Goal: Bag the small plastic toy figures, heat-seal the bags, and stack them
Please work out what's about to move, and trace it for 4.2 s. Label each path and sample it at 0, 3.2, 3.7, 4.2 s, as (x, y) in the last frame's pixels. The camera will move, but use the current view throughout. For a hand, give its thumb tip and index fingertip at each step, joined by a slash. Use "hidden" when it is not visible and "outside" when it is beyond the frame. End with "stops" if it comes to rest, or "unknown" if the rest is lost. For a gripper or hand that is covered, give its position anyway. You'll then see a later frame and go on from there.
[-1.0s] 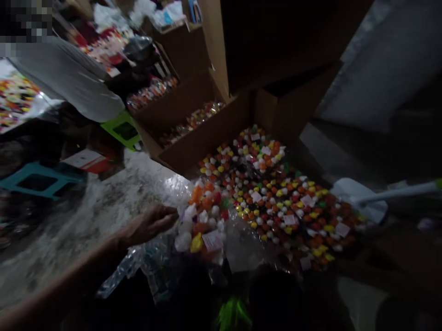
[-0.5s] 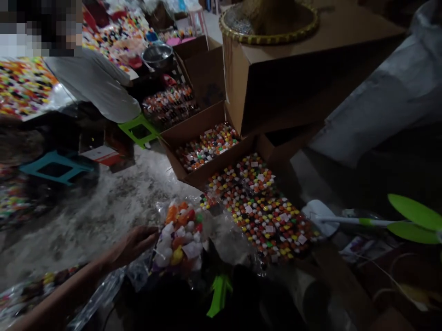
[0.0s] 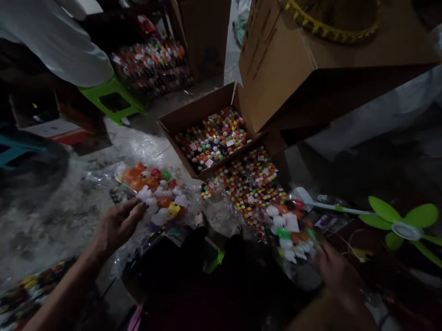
clear bag of mostly orange and white toy figures: (153, 193) hidden hidden outside
left hand: (145, 206)/(139, 219) outside unknown

